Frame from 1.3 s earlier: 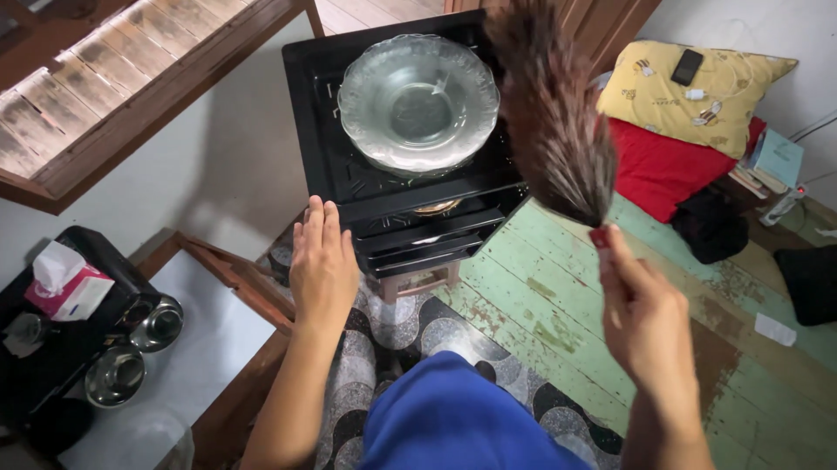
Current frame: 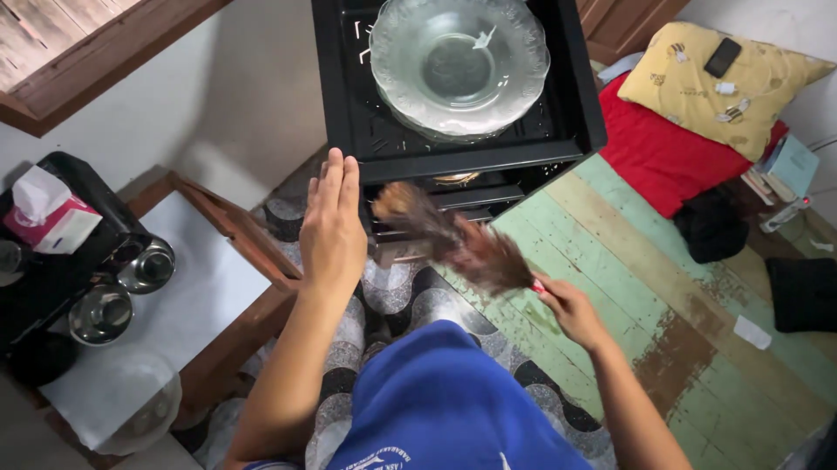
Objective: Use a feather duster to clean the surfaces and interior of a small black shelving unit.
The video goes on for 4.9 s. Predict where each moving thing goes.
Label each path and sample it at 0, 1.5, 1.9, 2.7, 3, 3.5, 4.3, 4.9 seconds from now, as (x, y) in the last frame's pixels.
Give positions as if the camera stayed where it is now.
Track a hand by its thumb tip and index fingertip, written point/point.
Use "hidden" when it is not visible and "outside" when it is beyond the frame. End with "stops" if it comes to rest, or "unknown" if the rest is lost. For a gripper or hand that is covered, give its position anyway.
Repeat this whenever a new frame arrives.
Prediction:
brown feather duster with red handle: (468, 248) (407, 222) (523, 189) (476, 269) (515, 236) (517, 281) (609, 119) (556, 180)
left hand: (349, 198)/(350, 159) (351, 198)/(356, 161) (346, 202)/(357, 158) (350, 201)/(362, 151) (354, 201)/(368, 149) (395, 219)/(400, 156) (501, 214)/(514, 163) (499, 225)/(521, 171)
right hand: (536, 293)/(530, 271) (430, 267)/(427, 250) (529, 236)/(530, 218) (524, 330)/(524, 311) (520, 289)/(522, 275) (556, 333)/(552, 320) (597, 231)/(605, 201) (566, 226)/(560, 213)

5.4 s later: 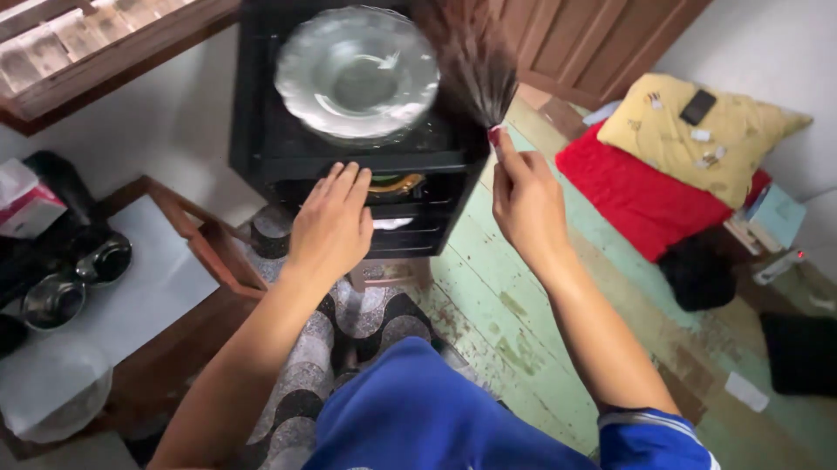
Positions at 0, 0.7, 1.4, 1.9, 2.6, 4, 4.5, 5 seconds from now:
brown feather duster with red handle: (476, 65) outside (203, 240) (57, 160) outside (97, 61) (156, 155) outside
left hand: (365, 212)/(367, 169) (216, 190)/(217, 182) (320, 275)/(309, 260) (288, 234)/(269, 198) (215, 213)/(202, 163) (351, 248)/(358, 188) (363, 262)/(367, 204) (241, 319)/(211, 281)
right hand: (498, 171)/(495, 134) (265, 215)/(247, 167) (292, 216)/(257, 168) (293, 212)/(254, 169) (287, 217)/(260, 174) (447, 172)/(463, 124) (432, 179)/(434, 129) (344, 203)/(339, 165)

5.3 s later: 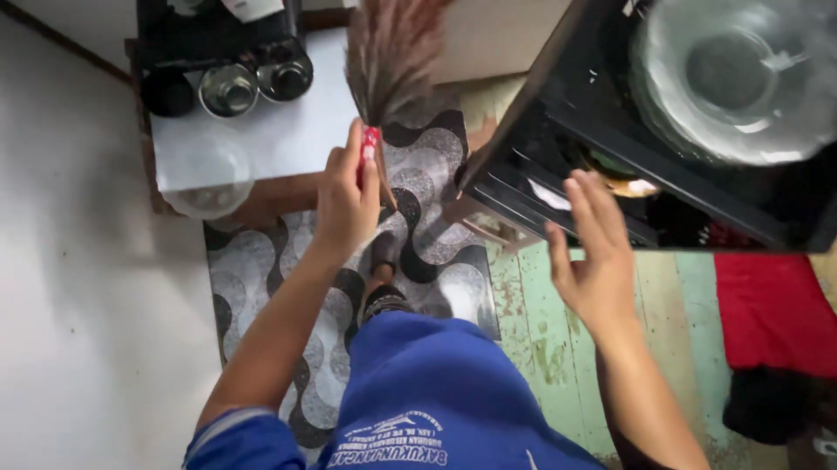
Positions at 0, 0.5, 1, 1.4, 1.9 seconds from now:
brown feather duster with red handle: (388, 59) outside outside outside outside
left hand: (368, 158)/(355, 119) (352, 56)/(332, 23) (370, 74)/(356, 59) (370, 90)/(351, 61) (423, 106)/(415, 42)
right hand: (551, 224)/(567, 182) (462, 163)/(464, 127) (470, 172)/(477, 143) (471, 177)/(479, 143) (557, 166)/(597, 110)

